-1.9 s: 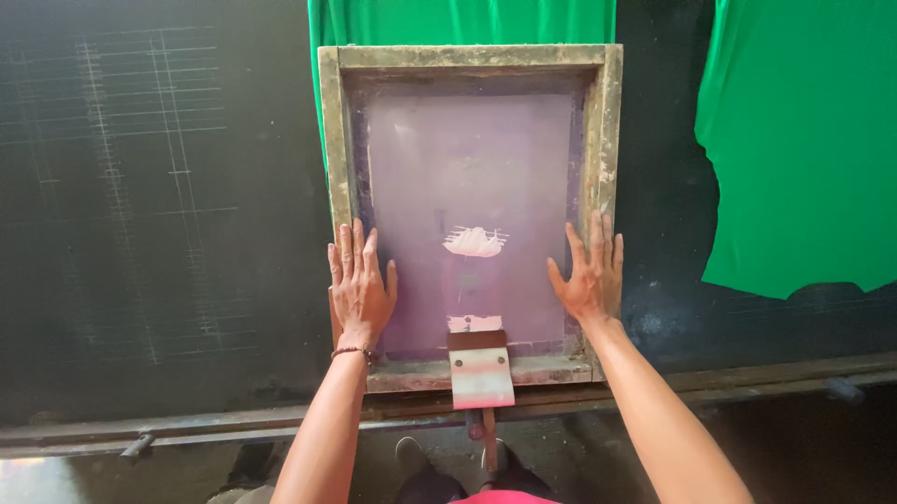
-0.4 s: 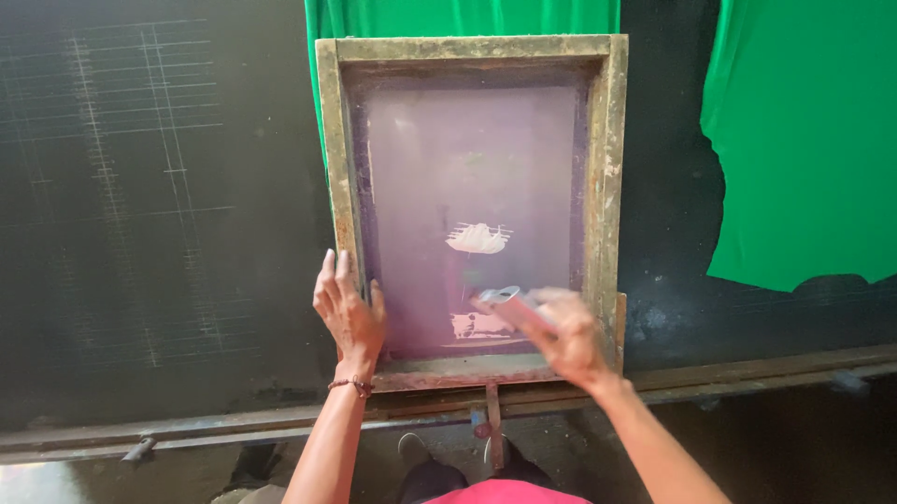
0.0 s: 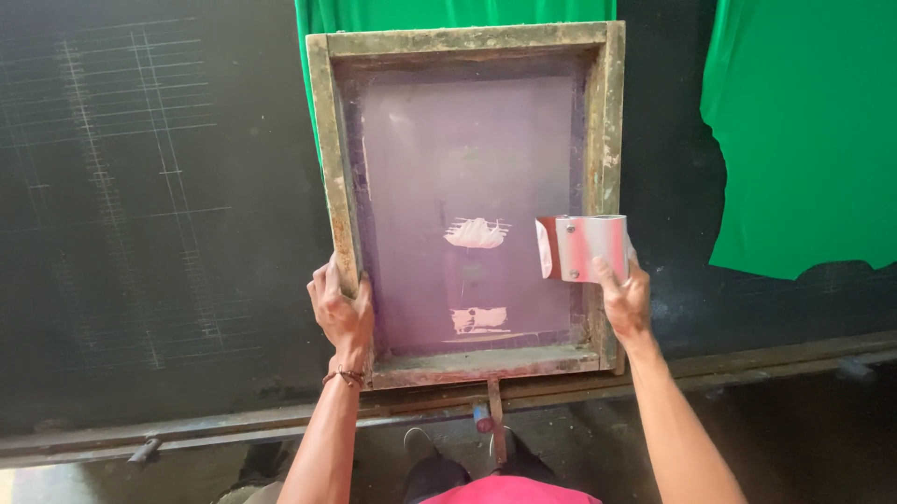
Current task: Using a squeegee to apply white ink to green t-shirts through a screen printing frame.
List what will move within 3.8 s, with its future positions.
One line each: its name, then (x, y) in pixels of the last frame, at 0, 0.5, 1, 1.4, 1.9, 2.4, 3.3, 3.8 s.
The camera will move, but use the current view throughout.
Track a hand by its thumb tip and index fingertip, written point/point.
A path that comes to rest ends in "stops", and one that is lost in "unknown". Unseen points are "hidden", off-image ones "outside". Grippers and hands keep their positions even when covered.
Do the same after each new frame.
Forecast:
metal-handled squeegee with red blade: (582, 248) (582, 251) (579, 253) (580, 254) (510, 257) (478, 295) (476, 326) (475, 271)
left hand: (365, 276)/(339, 253) (365, 280)/(337, 254) (366, 279)/(338, 253) (366, 279)/(339, 253) (426, 270)/(411, 235) (451, 327)/(459, 304) (453, 349)/(459, 333) (450, 298)/(455, 281)
right hand: (591, 258)/(599, 233) (586, 260)/(587, 246) (592, 263)/(597, 242) (589, 265)/(595, 246) (515, 269)/(527, 263) (498, 313)/(494, 300) (503, 342)/(493, 327) (493, 284)/(494, 275)

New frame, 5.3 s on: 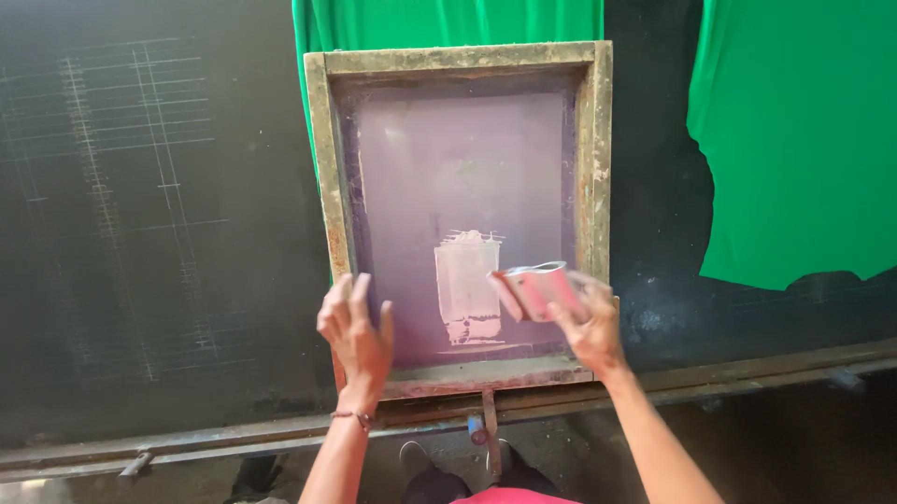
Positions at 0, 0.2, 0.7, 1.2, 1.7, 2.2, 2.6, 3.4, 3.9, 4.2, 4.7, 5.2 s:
metal-handled squeegee with red blade: (540, 293) (578, 272) (580, 264) (591, 255) (592, 259) (590, 254) (594, 254) (591, 264) (587, 270) (584, 273) (579, 276) (537, 281)
left hand: (388, 307)/(366, 277) (360, 299)/(319, 274) (359, 297)/(333, 272) (360, 301)/(333, 276) (359, 296)/(329, 272) (353, 300)/(325, 277) (355, 302)/(326, 277) (363, 301)/(336, 275) (363, 306)/(336, 281) (361, 307)/(334, 279) (365, 306)/(336, 279) (381, 302)/(336, 271)
right hand: (550, 306)/(557, 290) (588, 286)/(595, 269) (585, 269)/(586, 265) (595, 261)/(598, 265) (597, 267)/(602, 273) (601, 266)/(601, 256) (603, 268)/(604, 255) (592, 266)/(600, 270) (589, 275)/(595, 278) (589, 278)/(594, 285) (580, 277)/(590, 289) (552, 291)/(559, 277)

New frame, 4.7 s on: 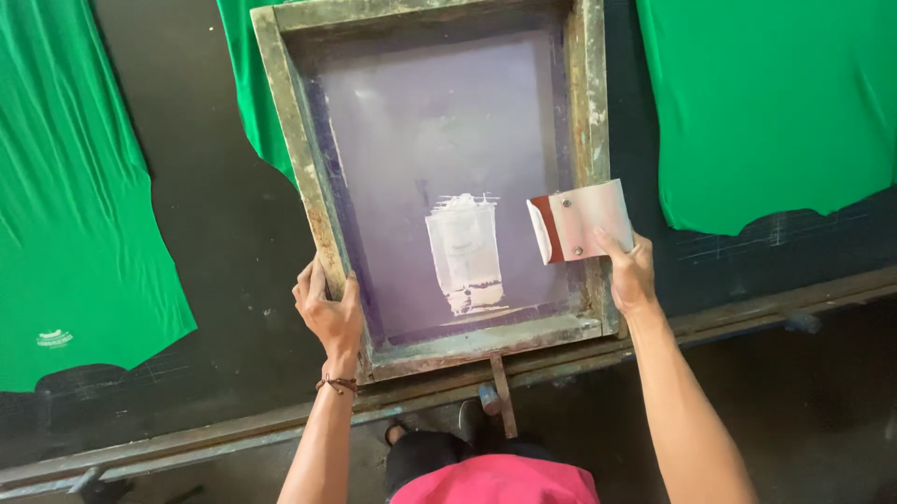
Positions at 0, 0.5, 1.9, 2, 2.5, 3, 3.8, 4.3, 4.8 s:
metal-handled squeegee with red blade: (580, 223) (535, 234) (467, 273) (470, 291) (462, 229) (473, 300) (572, 242) (584, 222) (579, 214)
left hand: (353, 278)/(319, 252) (369, 272)/(316, 242) (452, 306)/(452, 287) (453, 322)/(455, 302) (445, 259)/(445, 240) (455, 325)/(458, 308) (358, 283)/(310, 260) (353, 280)/(320, 254) (344, 276)/(305, 250)
right hand: (582, 223)/(593, 236) (552, 243)/(558, 228) (486, 283)/(488, 275) (491, 304)/(488, 290) (484, 236)/(486, 229) (499, 312)/(489, 296) (584, 258)/(620, 214) (589, 225)/(595, 242) (588, 221)/(594, 229)

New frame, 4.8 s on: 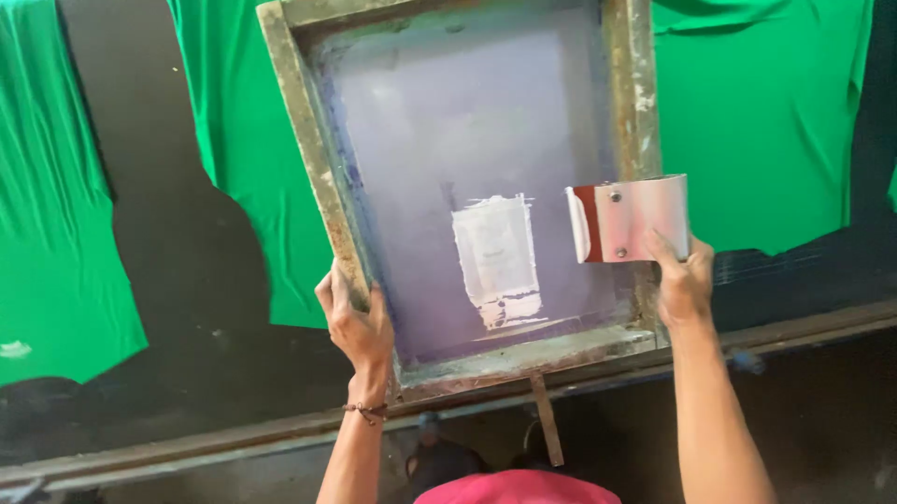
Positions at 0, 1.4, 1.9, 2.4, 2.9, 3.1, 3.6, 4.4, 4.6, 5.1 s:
wooden screen printing frame with purple mesh: (479, 176) (491, 186) (484, 186) (485, 198) (485, 194) (480, 195) (477, 199) stops
metal-handled squeegee with red blade: (628, 220) (636, 217) (639, 212) (637, 242) (631, 239) (629, 242) (627, 245) (517, 259) (498, 253) (507, 321)
left hand: (378, 285)/(338, 260) (371, 288)/(335, 261) (374, 290)/(339, 257) (379, 287)/(345, 261) (379, 287)/(344, 260) (379, 288)/(344, 260) (378, 290)/(345, 262) (469, 273)/(450, 236) (477, 277)/(479, 264) (480, 342)/(489, 322)
right hand: (638, 228)/(646, 237) (652, 231)/(655, 217) (646, 218)/(658, 231) (637, 245)/(648, 256) (635, 243)/(648, 257) (633, 245)/(649, 261) (630, 250)/(644, 256) (532, 269)/(534, 259) (508, 267)/(516, 255) (525, 325)/(520, 315)

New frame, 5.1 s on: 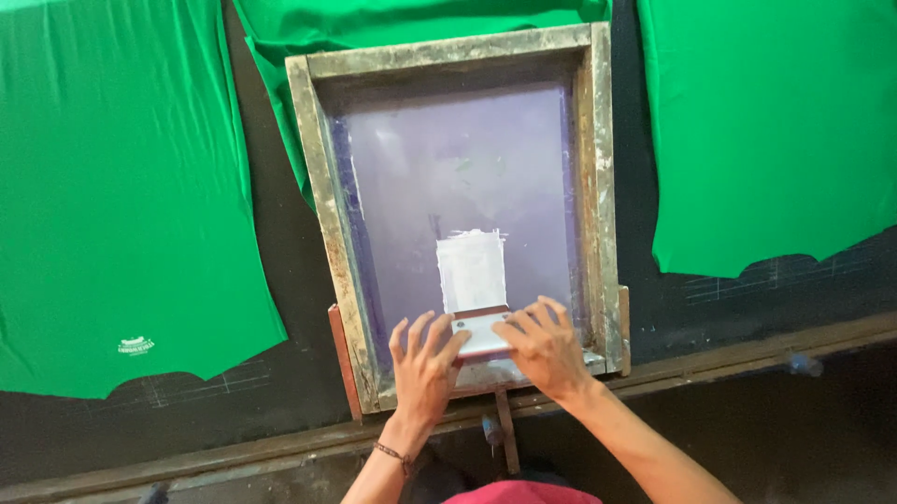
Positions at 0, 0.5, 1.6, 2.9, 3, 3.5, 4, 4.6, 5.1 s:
metal-handled squeegee with red blade: (482, 332) (480, 310) (479, 329) (586, 249) (588, 245) (589, 246) (592, 247) (586, 238) (586, 242)
left hand: (456, 352)/(466, 332) (456, 338)/(461, 322) (437, 358)/(464, 330) (360, 302)/(330, 278) (361, 303)/(331, 278) (357, 306)/(324, 279) (342, 302)/(314, 275) (346, 301)/(319, 274) (352, 302)/(323, 276)
right hand: (500, 336)/(495, 326) (504, 323)/(494, 313) (494, 342)/(493, 325) (588, 250)/(597, 261) (588, 246)/(600, 259) (593, 251)/(605, 265) (606, 260)/(607, 251) (602, 247)/(601, 245) (591, 244)/(598, 249)

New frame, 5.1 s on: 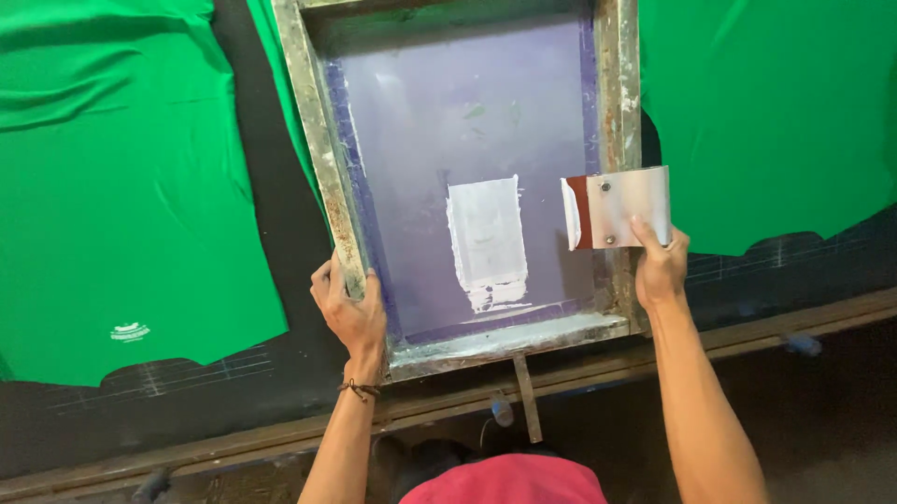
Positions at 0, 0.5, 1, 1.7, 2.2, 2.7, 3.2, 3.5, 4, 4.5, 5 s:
metal-handled squeegee with red blade: (617, 209) (615, 219) (607, 217) (608, 224) (603, 214) (598, 222) (483, 257) (490, 305) (486, 260) (484, 267) (488, 295)
left hand: (368, 275)/(337, 247) (371, 278)/(338, 250) (374, 277)/(339, 248) (369, 269)/(341, 247) (364, 265)/(333, 244) (365, 270)/(327, 243) (462, 273)/(465, 263) (462, 316)/(474, 306) (464, 278)/(466, 271) (460, 280)/(463, 274) (454, 313)/(470, 297)
right hand: (622, 210)/(630, 215) (623, 224)/(631, 230) (613, 220)/(624, 224) (626, 232)/(629, 218) (607, 215)/(617, 212) (611, 236)/(636, 192) (506, 268)/(499, 260) (520, 309)/(503, 302) (504, 270)/(501, 264) (504, 270)/(503, 266) (516, 299)/(499, 291)

